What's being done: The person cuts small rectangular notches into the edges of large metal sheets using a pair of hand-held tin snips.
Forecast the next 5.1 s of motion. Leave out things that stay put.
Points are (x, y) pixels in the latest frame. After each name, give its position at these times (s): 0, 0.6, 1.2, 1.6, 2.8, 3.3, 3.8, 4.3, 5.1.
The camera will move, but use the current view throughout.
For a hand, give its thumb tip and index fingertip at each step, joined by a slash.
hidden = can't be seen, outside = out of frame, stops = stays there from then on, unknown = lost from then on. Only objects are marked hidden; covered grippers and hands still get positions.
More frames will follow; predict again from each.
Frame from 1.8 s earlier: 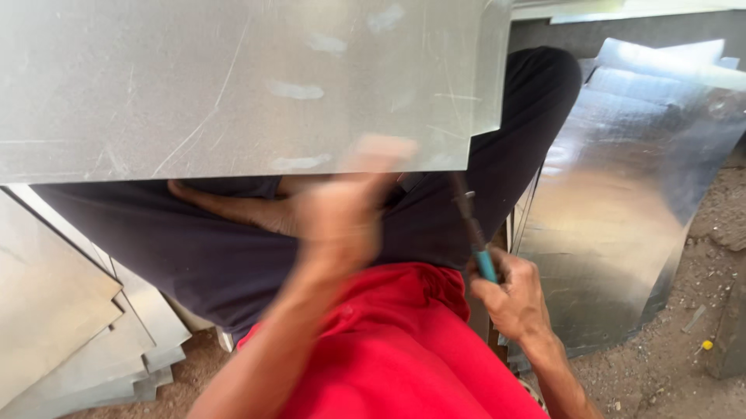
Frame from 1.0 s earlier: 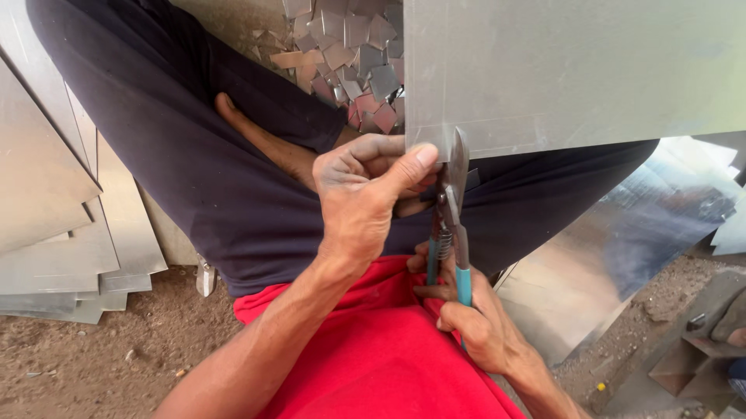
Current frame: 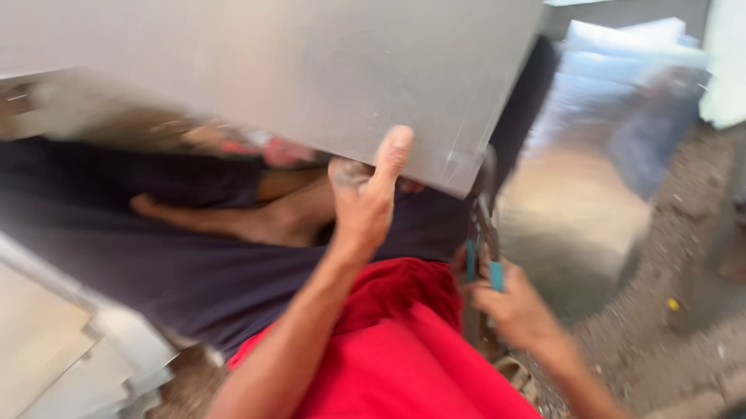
tin snips with teal handles: (484, 223) (458, 195) (484, 215) (487, 215) (303, 232) (324, 224) (444, 214) (434, 193) (454, 224)
large metal sheet: (315, 70) (264, 118) (249, 99) (198, 104) (253, 95) (295, 70) (217, 108) (239, 112) (236, 130)
left hand: (397, 136)/(402, 147) (433, 133)/(432, 122) (471, 124)/(466, 125) (56, 227)/(31, 196) (210, 215)/(208, 195) (137, 105)/(182, 163) (372, 136)/(383, 135) (399, 132)/(400, 122) (221, 181)/(215, 178)
right hand: (479, 293)/(462, 263) (448, 268)/(429, 228) (493, 258)/(491, 253) (478, 267)/(474, 261) (363, 306)/(329, 265) (376, 287)/(373, 280) (433, 286)/(409, 239) (424, 268)/(405, 239) (463, 277)/(461, 269)

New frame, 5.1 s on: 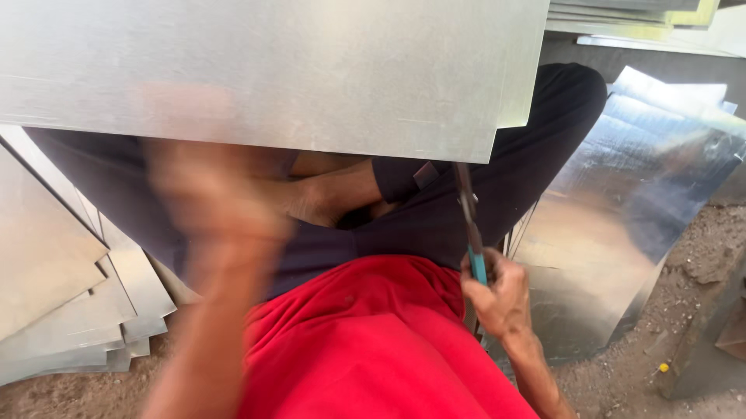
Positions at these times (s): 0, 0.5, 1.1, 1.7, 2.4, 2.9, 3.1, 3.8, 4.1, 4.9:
tin snips with teal handles: (471, 223) (421, 210) (423, 196) (487, 225) (481, 187) (459, 218) (447, 235) (406, 250) (406, 250) (431, 234)
large metal sheet: (280, 70) (466, 32) (464, 47) (359, 31) (312, 65) (266, 37) (243, 22) outside (539, 92) (599, 187)
left hand: (253, 118)/(246, 116) (321, 132)/(329, 124) (331, 139)/(336, 134) (417, 101)/(426, 124) (487, 111)/(484, 102) (458, 118)/(447, 120) (471, 142)/(454, 129) (179, 110)/(188, 124) (476, 143)/(463, 160) outside
right hand: (467, 279)/(466, 272) (421, 302)/(393, 256) (423, 273)/(405, 256) (478, 291)/(459, 245) (469, 244)/(455, 219) (479, 256)/(478, 247) (456, 281)/(463, 266) (478, 213)/(479, 206) (513, 307)/(512, 306) (464, 297)/(483, 260)

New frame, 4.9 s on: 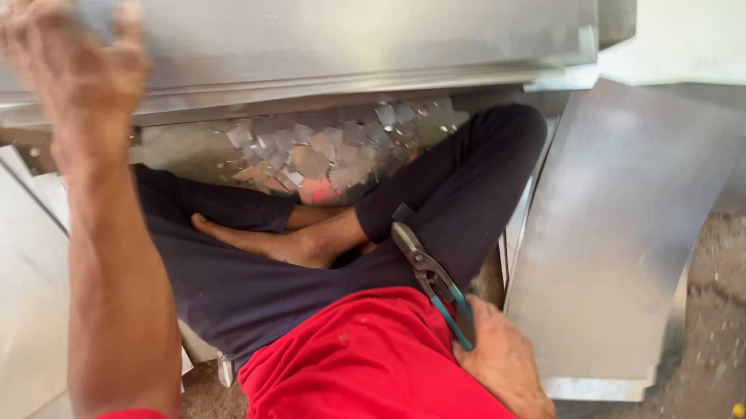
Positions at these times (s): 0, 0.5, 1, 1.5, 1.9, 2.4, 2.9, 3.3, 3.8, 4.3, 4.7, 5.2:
tin snips with teal handles: (431, 279) (464, 266) (399, 241) (335, 230) (346, 227) (382, 245) (444, 242) (443, 241) (499, 248) (453, 248) (376, 241) (380, 230)
large metal sheet: (338, 37) outside (174, 62) (262, 80) (276, 90) (246, 104) (278, 119) (282, 118) (272, 111) (249, 112) (358, 96) (359, 94)
left hand: (128, 40)/(110, 19) outside (173, 176)/(170, 173) (215, 187)/(228, 179) (217, 188)/(228, 184) (218, 157)/(248, 170) (408, 165)/(413, 161) (406, 164)/(414, 162) (453, 171)/(444, 170) (184, 192)/(197, 189) (283, 185)/(290, 181) (286, 182)/(291, 182)
right hand: (462, 340)/(479, 301) (449, 318)/(440, 301) (377, 302)/(363, 288) (322, 303)/(303, 259) (341, 288)/(332, 280) (407, 299)/(390, 287) (419, 301)/(411, 255) (427, 288)/(423, 282) (467, 291)/(465, 283) (444, 304)/(433, 298) (369, 317)/(353, 276) (369, 295)/(362, 287)

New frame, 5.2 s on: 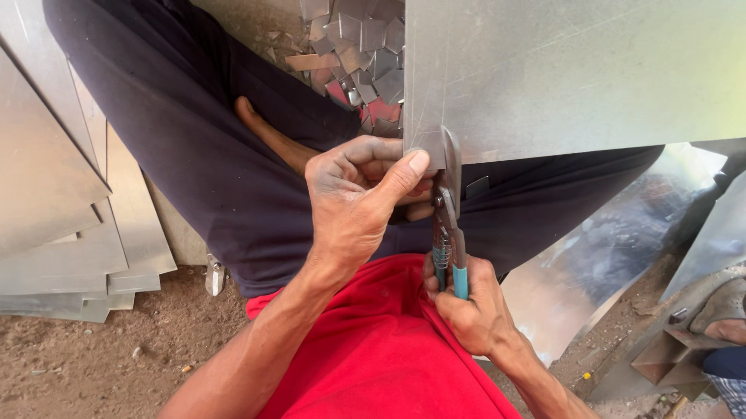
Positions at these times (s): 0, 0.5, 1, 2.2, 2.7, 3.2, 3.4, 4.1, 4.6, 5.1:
tin snips with teal handles: (448, 213) (493, 260) (538, 234) (543, 241) (453, 230) (414, 201) (420, 200) (508, 247) (527, 220) (509, 227)
large metal sheet: (571, 76) (580, 101) (442, 72) (363, 60) (540, 51) (499, 58) (495, 62) (406, 55) (442, 67) (493, 67)
left hand: (416, 158)/(415, 156) (476, 113)/(472, 140) (575, 162)/(573, 151) (45, 112)/(65, 69) (386, 137)/(386, 124) (352, 159)/(356, 145) (355, 159)/(361, 149) (472, 144)/(467, 178) (550, 157)/(547, 143) (594, 150)/(563, 153)
right hand: (445, 297)/(432, 282) (505, 325)/(487, 299) (509, 296)/(501, 243) (512, 289)/(507, 280) (453, 309)/(429, 271) (425, 294)/(395, 239) (434, 283)/(414, 267) (500, 313)/(475, 271) (496, 293)/(484, 235) (519, 273)/(520, 266)

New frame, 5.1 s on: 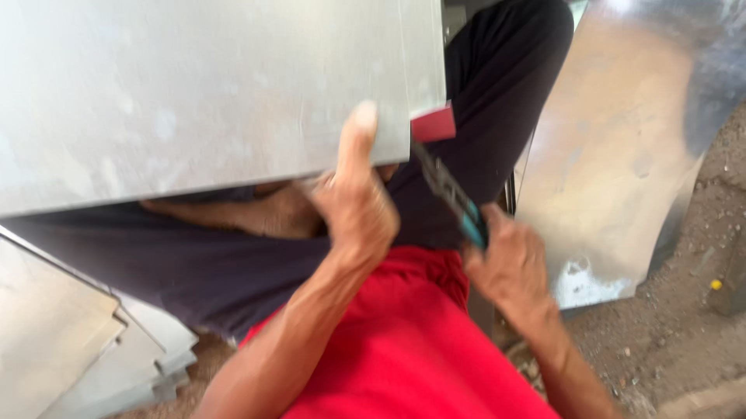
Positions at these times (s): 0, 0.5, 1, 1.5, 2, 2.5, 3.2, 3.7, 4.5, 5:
tin snips with teal handles: (449, 196) (451, 214) (417, 230) (338, 213) (359, 207) (489, 211) (477, 177) (454, 230) (468, 251) (468, 251)
large metal sheet: (216, 93) (199, 103) (419, 24) (407, 29) (408, 37) (314, 45) (279, 71) (225, 29) (522, 65) (616, 151)
left hand: (385, 116)/(379, 126) (413, 179)/(415, 169) (252, 169)/(262, 165) (257, 176)/(266, 166) (246, 153)/(243, 153) (423, 116)/(434, 126) (466, 109)/(467, 103) (464, 154)/(443, 130) (463, 170)/(426, 212) (601, 227)/(597, 211)
right hand: (473, 240)/(476, 232) (459, 261)/(455, 249) (435, 297)/(416, 269) (377, 310)/(343, 245) (395, 277)/(388, 270) (465, 292)/(449, 243) (450, 244)/(441, 233) (457, 262)/(473, 236) (547, 283)/(544, 280) (526, 295)/(519, 293)

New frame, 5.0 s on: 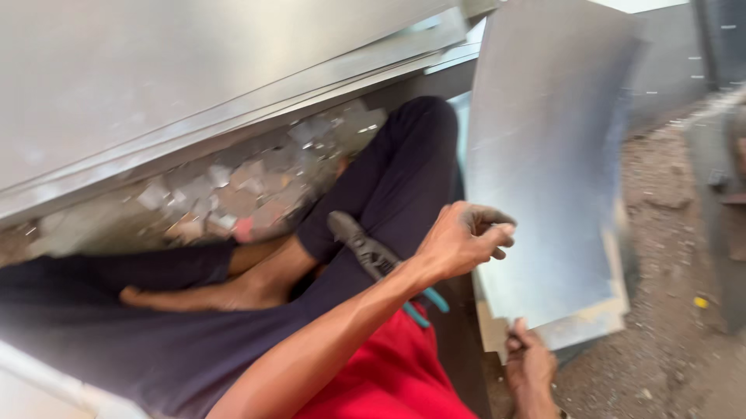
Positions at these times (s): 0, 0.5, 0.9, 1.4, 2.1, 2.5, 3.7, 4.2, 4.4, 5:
tin snips with teal handles: (379, 258) (369, 244) (327, 254) (162, 285) (110, 262) (145, 272) (334, 195) (321, 172) (335, 178) (366, 216)
large metal sheet: (548, 169) (542, 141) (542, 141) (542, 141) hidden hidden hidden hidden hidden hidden
large metal sheet: (163, 70) (163, 70) (50, 135) (107, 114) (147, 125) (125, 132) (175, 158) (183, 155) (177, 148) (143, 173)
left hand: (508, 223)/(507, 213) (3, 138)/outside (47, 244)/(19, 251) (138, 241)/(148, 230) (145, 234)/(152, 229) (75, 173)/(124, 216) (306, 163)/(320, 160) (317, 156)/(322, 148) (314, 155)/(319, 149) (292, 178)/(290, 171)
right hand: (520, 322)/(515, 322) (412, 299)/(448, 280) (423, 278)/(422, 271) (324, 313)/(302, 284) (301, 294)/(290, 287) (320, 294)/(313, 290) (401, 295)/(379, 252) (375, 279)/(362, 251) (388, 260)/(384, 248) (418, 276)/(415, 266)

